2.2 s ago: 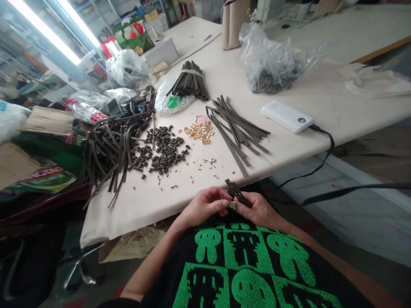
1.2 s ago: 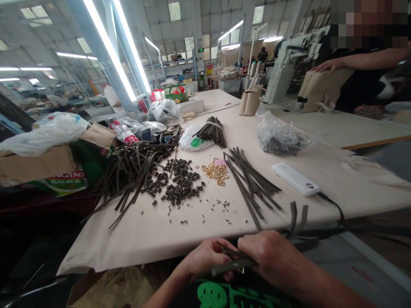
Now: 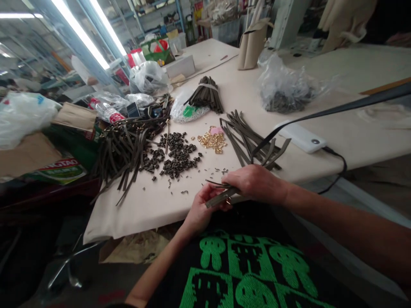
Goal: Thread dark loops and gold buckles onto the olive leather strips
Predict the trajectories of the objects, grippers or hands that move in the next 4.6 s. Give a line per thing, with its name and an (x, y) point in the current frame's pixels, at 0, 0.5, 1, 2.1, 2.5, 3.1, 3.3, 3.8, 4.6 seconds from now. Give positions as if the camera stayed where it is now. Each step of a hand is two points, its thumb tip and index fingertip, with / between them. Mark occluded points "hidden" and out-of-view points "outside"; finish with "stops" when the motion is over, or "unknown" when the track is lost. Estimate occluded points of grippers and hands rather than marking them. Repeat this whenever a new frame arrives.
bunch of olive leather strips: (247, 180) (250, 180) (249, 182) (364, 159) (263, 190) (253, 196) (252, 197) (252, 206) (256, 199)
olive leather strip with gold buckle: (226, 198) (233, 203) (237, 206) (229, 174) (233, 175) (235, 179) stops
left hand: (226, 199)/(223, 193) (231, 201)/(235, 195) (237, 205)/(241, 199) (223, 194)/(222, 191) (229, 193)/(222, 192) (235, 197)/(235, 197) (240, 201)/(237, 199) (238, 195)/(234, 197) (243, 199)/(238, 200)
right hand: (228, 186)/(226, 186) (230, 186)/(226, 181) (232, 186)/(229, 181) (335, 123)/(334, 136) (246, 195)/(243, 193) (240, 195)/(240, 200) (242, 196)/(243, 202) (244, 206)/(236, 200) (243, 198)/(244, 204)

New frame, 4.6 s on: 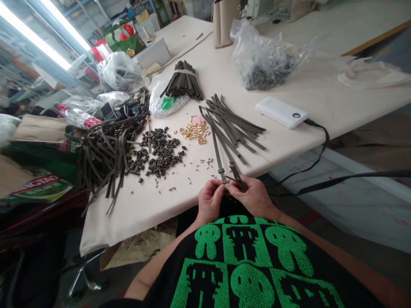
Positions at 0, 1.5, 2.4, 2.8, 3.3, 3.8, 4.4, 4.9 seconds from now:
bunch of olive leather strips: (240, 183) (237, 179) (235, 188) (247, 181) (249, 181) (245, 183) (245, 186) (242, 191)
olive leather strip with gold buckle: (220, 167) (218, 168) (221, 170) (231, 168) (231, 168) (225, 166) (223, 168) (225, 169)
small dark loop: hidden hidden hidden hidden (183, 141) (224, 173) (225, 180) (227, 183)
left hand: (226, 186)/(224, 187) (228, 189)/(226, 181) (219, 183)/(223, 186) (220, 178)/(223, 176) (184, 146)/(188, 146) (223, 174)/(220, 173) (225, 181)/(223, 180) (229, 186)/(224, 183)
right hand: (228, 184)/(230, 190) (226, 183)/(227, 184) (223, 188)/(226, 198) (232, 181)/(232, 192) (235, 181)/(236, 195) (233, 185)/(237, 199) (231, 189)/(233, 200) (233, 193)/(229, 198)

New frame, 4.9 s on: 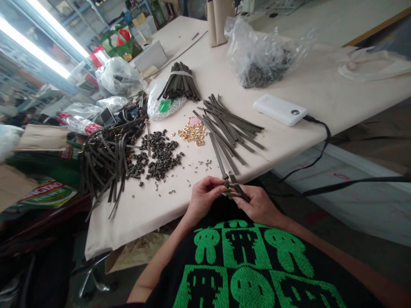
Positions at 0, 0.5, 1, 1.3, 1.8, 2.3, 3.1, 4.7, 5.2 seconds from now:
bunch of olive leather strips: (241, 192) (241, 194) (241, 186) (240, 189) (241, 187) (245, 188) (243, 185) hidden (250, 181)
olive leather strip with gold buckle: (223, 171) (222, 170) (223, 170) (222, 170) (222, 170) (214, 170) (216, 170) (162, 146) hidden
left hand: (227, 188)/(223, 185) (226, 187)/(223, 190) (230, 186)/(227, 191) (231, 186)/(227, 192) (234, 186)/(227, 193) (224, 178)/(228, 182) (230, 186)/(234, 182) (171, 146)/(171, 144) (120, 126)/(122, 124)
right hand: (232, 195)/(228, 200) (233, 196)/(233, 204) (230, 189)/(221, 188) (231, 191)/(226, 197) (233, 191)/(235, 203) (236, 191)/(238, 202) (232, 189)/(224, 191) unknown

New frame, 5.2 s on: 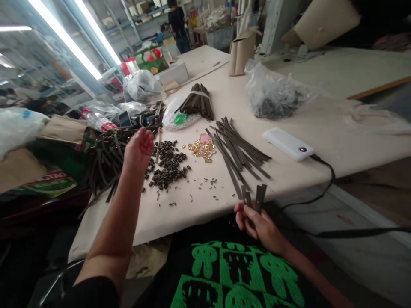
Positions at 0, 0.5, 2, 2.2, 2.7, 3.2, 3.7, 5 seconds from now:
bunch of olive leather strips: (254, 208) (250, 210) (248, 212) (250, 210) (247, 198) (239, 207) (241, 205) (236, 213)
small dark loop: hidden hidden (189, 167) (189, 161) (208, 182) (215, 194) (219, 196) (218, 202)
left hand: (139, 132)/(142, 130) (232, 238)/(223, 229) (189, 170)/(191, 168) (189, 162)/(191, 160) (210, 183)/(203, 184) (219, 197)/(216, 191) (217, 197)/(218, 189) (216, 201)/(215, 198)
right hand: (243, 203)/(236, 211) (237, 210)/(233, 220) (236, 210)/(235, 224) (236, 209)/(236, 223) (232, 201)/(235, 218) (227, 209)/(233, 225) (226, 204)/(229, 219) (231, 214)/(228, 216)

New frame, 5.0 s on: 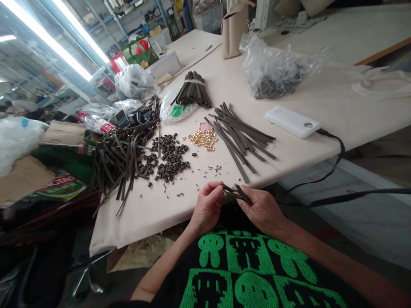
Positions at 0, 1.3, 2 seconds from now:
small gold buckle: hidden (195, 150) (224, 186)
left hand: (222, 186)/(220, 184) (195, 155)/(197, 155) (224, 184)/(221, 188)

